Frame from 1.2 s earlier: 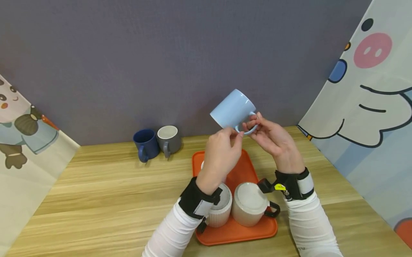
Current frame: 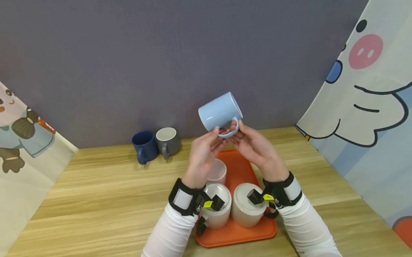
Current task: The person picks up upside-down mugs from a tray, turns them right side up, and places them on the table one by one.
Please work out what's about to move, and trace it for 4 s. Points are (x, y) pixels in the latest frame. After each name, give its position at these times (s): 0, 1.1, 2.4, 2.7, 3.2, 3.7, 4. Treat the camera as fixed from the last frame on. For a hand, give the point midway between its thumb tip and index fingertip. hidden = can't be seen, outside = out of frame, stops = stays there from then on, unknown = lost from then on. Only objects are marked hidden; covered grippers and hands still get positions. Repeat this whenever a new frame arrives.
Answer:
light blue mug: (220, 111) (214, 109) (212, 110) (207, 109) (194, 110) (186, 117) (185, 119)
left hand: (223, 129) (210, 125) (209, 125) (204, 122) (194, 122) (186, 128) (185, 129)
right hand: (239, 123) (229, 126) (225, 132) (234, 124) (239, 123) (254, 129) (263, 129)

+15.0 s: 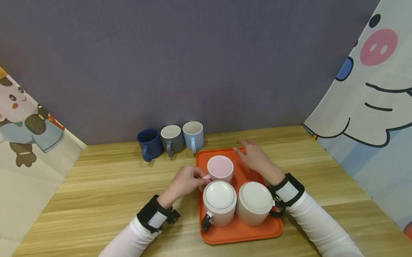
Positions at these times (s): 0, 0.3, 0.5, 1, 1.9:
pink mug: (220, 170) (220, 170) (219, 168) (214, 163) (213, 135)
left hand: (209, 185) (209, 183) (209, 180) (205, 170) (204, 145)

